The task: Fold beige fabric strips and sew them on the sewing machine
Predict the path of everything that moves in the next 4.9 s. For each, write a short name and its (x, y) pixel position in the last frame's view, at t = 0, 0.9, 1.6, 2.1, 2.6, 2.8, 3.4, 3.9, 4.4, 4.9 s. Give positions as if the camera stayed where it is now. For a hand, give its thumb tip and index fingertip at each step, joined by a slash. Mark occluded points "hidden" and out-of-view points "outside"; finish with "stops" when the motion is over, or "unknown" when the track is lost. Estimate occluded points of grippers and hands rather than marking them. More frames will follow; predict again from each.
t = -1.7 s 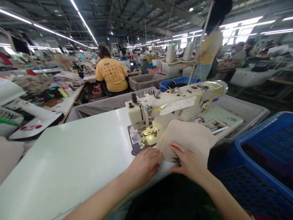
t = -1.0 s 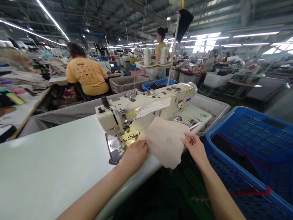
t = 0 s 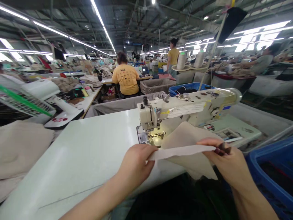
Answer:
beige fabric piece: (179, 151) (141, 157) (138, 157) (138, 159) (139, 160) (139, 160) (139, 160) (138, 159) stops
dark thread snips: (223, 148) (167, 153) (164, 153) (164, 154) (165, 156) (166, 156) (166, 156) (165, 155) (163, 153) (163, 153)
left hand: (151, 157)/(159, 153) (122, 170)/(127, 171) (120, 159)/(122, 161) (119, 161)/(116, 153) (117, 164)/(121, 165) (117, 165)/(121, 165) (116, 164)/(121, 164) (117, 162)/(122, 163) stops
right hand: (196, 146)/(196, 146) (157, 158)/(160, 160) (154, 153)/(154, 154) (154, 155)/(155, 157) (156, 156)/(156, 158) (156, 157)/(156, 158) (156, 157)/(157, 158) (155, 154)/(156, 152) (156, 152)/(155, 155) (156, 151)/(154, 154)

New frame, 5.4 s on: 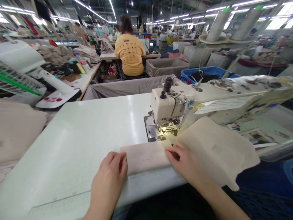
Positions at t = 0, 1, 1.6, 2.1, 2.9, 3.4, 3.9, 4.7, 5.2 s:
beige fabric piece: (146, 157) (152, 136) (152, 137) (151, 133) (152, 141) (151, 132) (153, 136) (153, 136) (157, 134)
left hand: (124, 159)/(126, 157) (154, 126)/(154, 120) (156, 129)/(154, 118) (156, 126)/(156, 117) (159, 133)/(152, 120) (156, 124)/(155, 113) (155, 124)/(157, 118) (154, 124)/(155, 117) (157, 137)/(158, 137)
right hand: (170, 152)/(167, 155) (161, 154)/(161, 152) (159, 154)/(160, 151) (160, 150)/(160, 149) (162, 155)/(163, 155) (160, 146)/(161, 144) (162, 153)/(162, 151) (162, 152)/(163, 150) (164, 153)/(161, 146)

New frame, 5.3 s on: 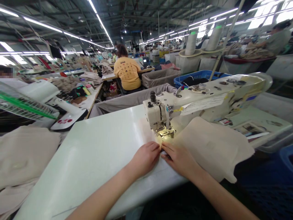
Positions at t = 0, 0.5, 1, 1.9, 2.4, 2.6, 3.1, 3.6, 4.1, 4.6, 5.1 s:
beige fabric piece: (152, 137) (146, 128) (145, 127) (138, 150) (138, 147) (137, 142) (135, 136) (134, 136) (143, 150) (145, 168) (145, 152)
dark thread snips: hidden hidden hidden hidden hidden hidden hidden hidden (165, 149) (167, 149) (171, 160)
left hand: (160, 152)/(162, 152) (155, 143)/(158, 142) (155, 142)/(159, 138) (161, 158)/(163, 150) (161, 157)/(163, 150) (159, 149)/(159, 146) (155, 141)/(158, 137) (154, 141)/(157, 134) (145, 145)/(153, 142) (142, 151)/(143, 147) (138, 148)/(133, 148)
right hand: (164, 156)/(161, 148) (158, 145)/(157, 141) (161, 149)/(159, 144) (167, 155)/(163, 151) (166, 152)/(163, 151) (162, 145)/(161, 144) (163, 149)/(162, 147) (164, 150)/(162, 147) (167, 152)/(164, 148) (168, 150)/(165, 148) (174, 159)/(162, 156)

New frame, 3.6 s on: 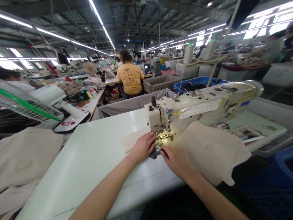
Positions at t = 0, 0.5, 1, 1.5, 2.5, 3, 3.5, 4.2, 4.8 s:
beige fabric piece: (136, 138) (144, 152) (146, 170) (146, 154) (145, 158) (144, 157) (143, 158) (142, 158) (139, 152)
dark thread snips: hidden (165, 151) (167, 151) (171, 161) (172, 149) (169, 150) (168, 152) (168, 157) hidden
left hand: (154, 143)/(157, 137) (146, 147)/(153, 145) (143, 153)/(143, 149) (139, 150)/(134, 150) (154, 160)/(158, 147) (155, 162)/(159, 150) (156, 163)/(159, 150) (157, 163)/(160, 151) (160, 152)/(161, 143)
right hand: (164, 152)/(162, 150) (167, 155)/(164, 151) (168, 152)/(165, 150) (173, 161)/(163, 158) (168, 151)/(163, 146) (165, 157)/(162, 145) (166, 159)/(162, 143) (169, 165)/(165, 167) (166, 159)/(163, 157)

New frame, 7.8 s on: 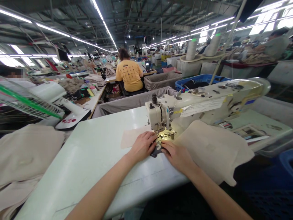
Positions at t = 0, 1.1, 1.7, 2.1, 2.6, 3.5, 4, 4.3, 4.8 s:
beige fabric piece: (136, 136) (159, 158) (156, 145) (157, 147) (152, 149) hidden hidden hidden hidden
beige fabric piece: (211, 149) (211, 149) (211, 149) (211, 149) (211, 149) (211, 149) (210, 144) (213, 143) (216, 143)
dark thread snips: hidden hidden (170, 150) (169, 150) (169, 150) (207, 153) (209, 157) (212, 153) (211, 146)
left hand: (156, 144)/(159, 138) (158, 150)/(160, 146) (159, 157)/(162, 149) (160, 159)/(163, 149) (156, 163)/(160, 152) (155, 152)/(158, 147) (187, 169)/(196, 163) (195, 161)/(199, 151) (193, 154)/(200, 145)
right hand: (165, 149)/(160, 146) (165, 153)/(162, 151) (172, 151)/(169, 150) (172, 153)/(167, 149) (172, 152)/(168, 149) (197, 151)/(196, 151) (199, 153)/(202, 161) (202, 148)/(205, 157) (202, 144)/(207, 153)

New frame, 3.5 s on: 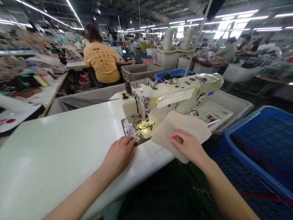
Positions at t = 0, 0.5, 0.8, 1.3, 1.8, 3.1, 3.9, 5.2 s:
beige fabric piece: (181, 133) (181, 132) (184, 130) (186, 130) (187, 128) (125, 151) (124, 154) (124, 155)
dark thread snips: (179, 139) (180, 142) (183, 139) (183, 133) (195, 132) (154, 146) (153, 148) (155, 149)
left hand: (132, 146)/(136, 141) (163, 157)/(170, 149) (170, 148)/(173, 138) (168, 143)/(174, 134) (161, 145)/(167, 140) (108, 151)/(108, 162) (105, 160)/(106, 170) (100, 163)/(105, 162)
right hand: (172, 139)/(170, 139) (173, 141)/(175, 147) (175, 136)/(178, 143) (175, 132)/(179, 139) (185, 128)/(179, 129) (145, 147)/(151, 145) (143, 148)/(143, 148) (145, 150)/(146, 149)

